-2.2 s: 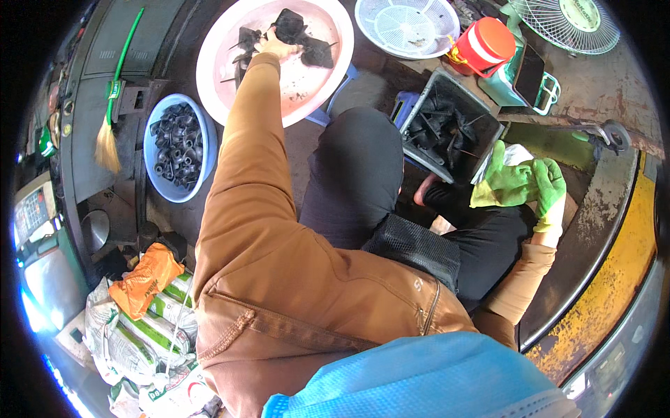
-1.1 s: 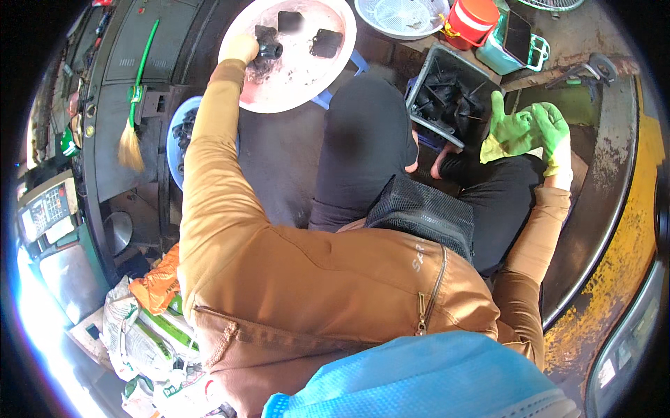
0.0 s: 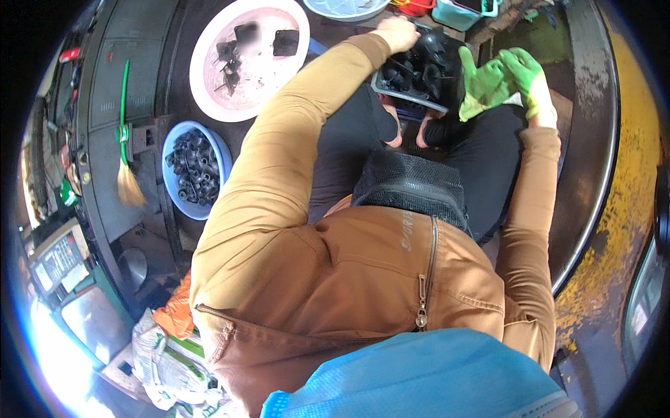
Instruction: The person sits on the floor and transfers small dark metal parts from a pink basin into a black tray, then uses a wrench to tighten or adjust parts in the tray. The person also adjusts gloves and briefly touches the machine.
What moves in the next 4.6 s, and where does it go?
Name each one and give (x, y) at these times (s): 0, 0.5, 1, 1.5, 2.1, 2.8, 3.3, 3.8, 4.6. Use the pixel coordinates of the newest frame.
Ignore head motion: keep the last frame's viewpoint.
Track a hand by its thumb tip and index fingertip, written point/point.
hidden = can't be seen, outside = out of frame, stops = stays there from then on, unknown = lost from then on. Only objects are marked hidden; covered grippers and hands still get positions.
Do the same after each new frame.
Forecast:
bunch of black molded parts: (427, 44) (404, 43) stops
bunch of black molded parts: (229, 63) (229, 63) (228, 53) (241, 75) (229, 62) (296, 22) (443, 55) (436, 56) (436, 56)
left hand: (418, 36)/(408, 31) (254, 54)/(238, 53) (239, 75)/(227, 62) (240, 74)/(236, 71) (221, 66)/(212, 70) (302, 6)/(295, 3) (428, 60)/(434, 53) (268, 21)/(263, 21) (243, 50)/(239, 58)

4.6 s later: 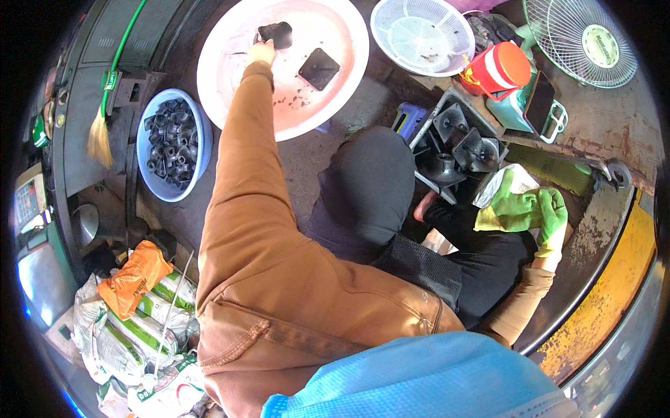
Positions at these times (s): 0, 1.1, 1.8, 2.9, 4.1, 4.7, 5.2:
black square-flanged molded part: (318, 69) (318, 69) (318, 69) (318, 69) (316, 55) (253, 15) (249, 62)
bunch of black molded parts: (275, 36) (249, 57) (235, 47) (482, 137) stops
left hand: (270, 39)/(262, 45) (240, 41)/(233, 47) (221, 45)/(226, 46) (467, 123)/(466, 104) (309, 63)/(311, 55) outside (245, 50)/(232, 48)

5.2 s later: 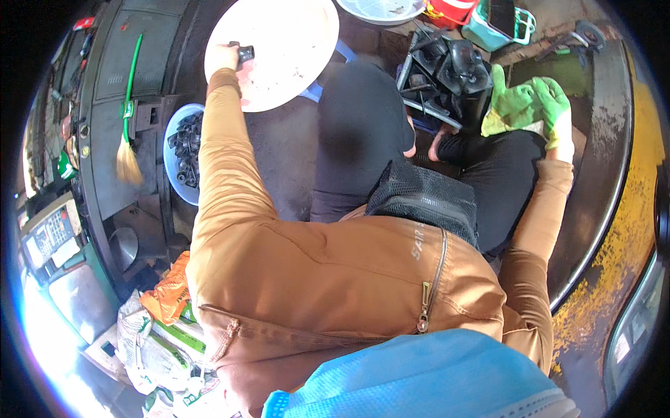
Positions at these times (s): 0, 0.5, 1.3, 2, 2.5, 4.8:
black square-flanged molded part: (243, 54) (433, 45) hidden hidden hidden hidden
green and yellow work glove: (510, 104) (516, 110) (522, 117) (525, 116) (523, 116) (453, 90)
left hand: (238, 47)/(227, 49) (429, 37)/(419, 25) (255, 143)/(252, 135) (336, 123)/(337, 124) (326, 107)/(329, 103) (435, 86)/(442, 78)
right hand: (536, 83)/(533, 78) (542, 92)/(539, 87) (545, 105)/(543, 102) (550, 103)/(548, 102) (549, 108)/(547, 102) (430, 120)/(426, 119)

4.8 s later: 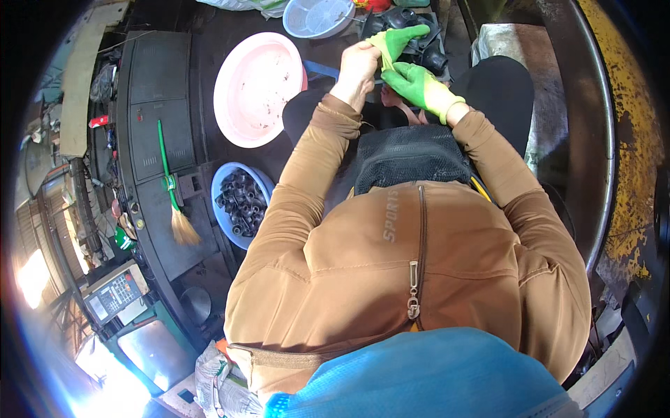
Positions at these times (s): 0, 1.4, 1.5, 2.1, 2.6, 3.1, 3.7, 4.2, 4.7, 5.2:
green and yellow work glove: (395, 44) (371, 13) (365, 5) outside hidden hidden hidden hidden hidden hidden
left hand: (382, 50)/(386, 41) outside outside outside outside outside outside outside (205, 20)/outside (297, 112)/(380, 114)
right hand: (386, 74)/(390, 79) (347, 86)/(355, 82) (348, 80)/(357, 76) (371, 50)/(365, 35) (367, 7)/outside (379, 26)/(373, 6) (356, 40)/(357, 35) (349, 47)/(340, 37) (355, 54)/(336, 57) (359, 101)/(349, 98)

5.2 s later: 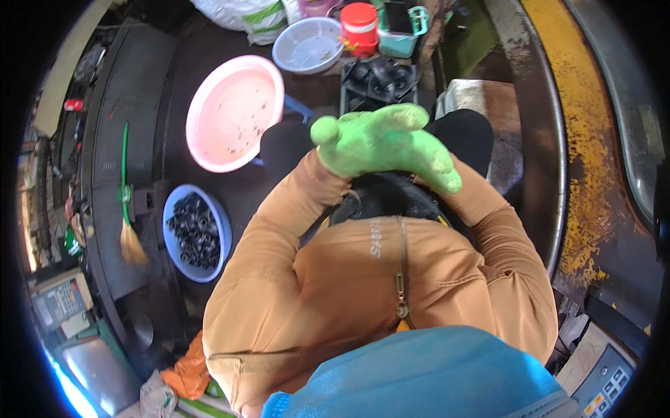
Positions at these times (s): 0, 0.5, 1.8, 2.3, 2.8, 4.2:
left hand: (321, 142)/(399, 157) (326, 81)/(354, 74) (325, 47)/(319, 72) (270, 29)/(310, 11) (226, 44)/(255, 15) (453, 2)/(466, 11)

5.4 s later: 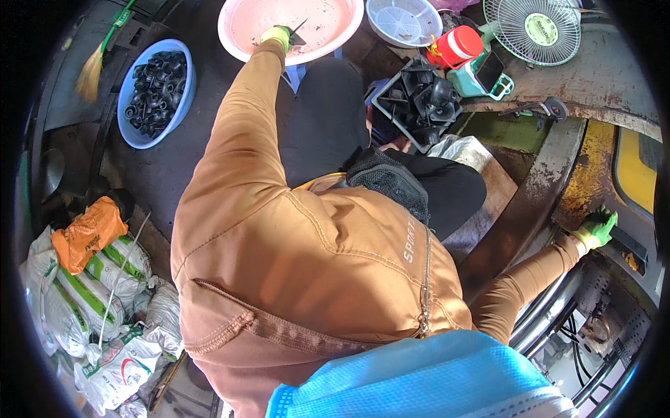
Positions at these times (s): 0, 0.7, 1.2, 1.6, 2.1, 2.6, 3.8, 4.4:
black square-flanged molded part: (291, 37) (320, 30) stops
yellow sliding machine door with window: (633, 178) (611, 275) (589, 307) stops
left hand: (289, 41)/(286, 38) (404, 126)/(402, 134) (384, 124)/(378, 129) (381, 123)/(375, 128) (378, 121)/(372, 127) stops
right hand: (612, 224)/(612, 214) (590, 293)/(592, 325) (565, 333)/(567, 358) stops

